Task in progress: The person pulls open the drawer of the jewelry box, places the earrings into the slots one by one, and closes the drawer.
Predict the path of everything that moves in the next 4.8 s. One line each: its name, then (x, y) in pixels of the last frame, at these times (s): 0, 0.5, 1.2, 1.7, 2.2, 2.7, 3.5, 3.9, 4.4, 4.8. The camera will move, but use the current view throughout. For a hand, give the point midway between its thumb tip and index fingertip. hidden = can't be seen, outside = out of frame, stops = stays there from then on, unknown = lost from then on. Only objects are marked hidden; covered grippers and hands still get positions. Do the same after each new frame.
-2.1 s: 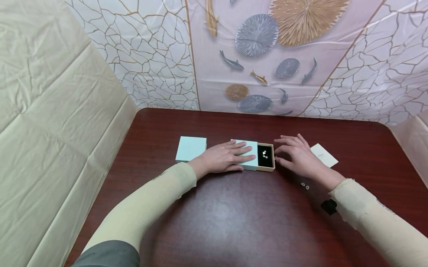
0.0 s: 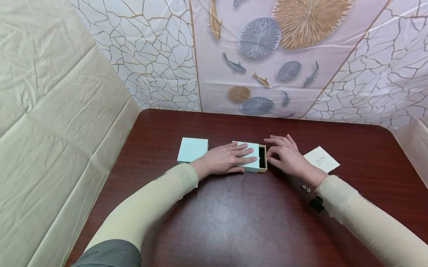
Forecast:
white jewelry box with drawer: (322, 161) (322, 161) (322, 161) (322, 161) (322, 161) (322, 161) (322, 164) (321, 163) (316, 162) (308, 161)
right hand: (271, 159) (269, 159) (265, 159) (265, 158) (277, 158) (305, 156) (321, 164) (319, 164) (315, 164) (309, 164)

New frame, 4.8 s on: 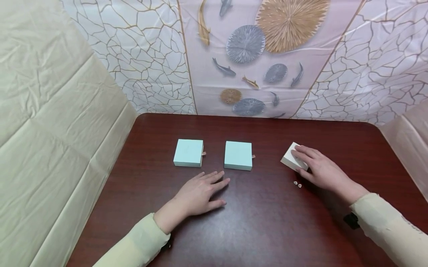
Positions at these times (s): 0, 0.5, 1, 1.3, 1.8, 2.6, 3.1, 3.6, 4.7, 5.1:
white jewelry box with drawer: (296, 157) (291, 157) (291, 157) (288, 157) (283, 158) stops
right hand: (298, 161) (295, 160) (293, 160) (292, 161) (286, 162) (292, 159) (299, 160) (305, 160) stops

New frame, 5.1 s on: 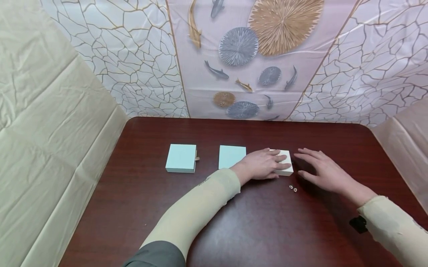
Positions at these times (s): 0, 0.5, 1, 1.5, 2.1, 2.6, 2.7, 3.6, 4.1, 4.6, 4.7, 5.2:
white jewelry box with drawer: (279, 162) (279, 162) (279, 162) (279, 162) (279, 162) (281, 162) (282, 162) (286, 162) stops
right hand: (300, 164) (297, 162) (294, 161) (293, 163) (295, 163) (299, 163) (300, 163) (307, 164) (309, 164) (311, 164) (311, 163) (315, 168)

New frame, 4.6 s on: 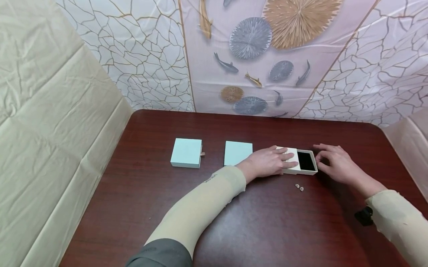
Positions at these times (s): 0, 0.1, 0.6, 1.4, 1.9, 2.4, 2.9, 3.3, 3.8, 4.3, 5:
small ring-shaped earring: (298, 185) (298, 185) (298, 185) (298, 185) (298, 185) (298, 185) (295, 188) (298, 185) (301, 182) (308, 168) (308, 159)
right hand: (320, 163) (320, 163) (325, 168) (312, 181) (306, 187) (301, 187) (298, 188) (298, 188) (304, 182) (312, 171) (312, 159)

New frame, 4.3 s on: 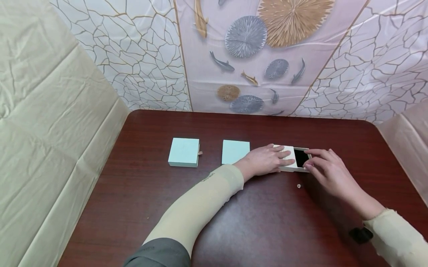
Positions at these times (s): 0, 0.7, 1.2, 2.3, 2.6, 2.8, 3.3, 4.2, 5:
small ring-shaped earring: (305, 165) (305, 157) stops
right hand: (308, 168) (308, 156) (305, 154) (307, 155) (307, 155) (308, 154) (312, 155) (312, 172) (305, 183)

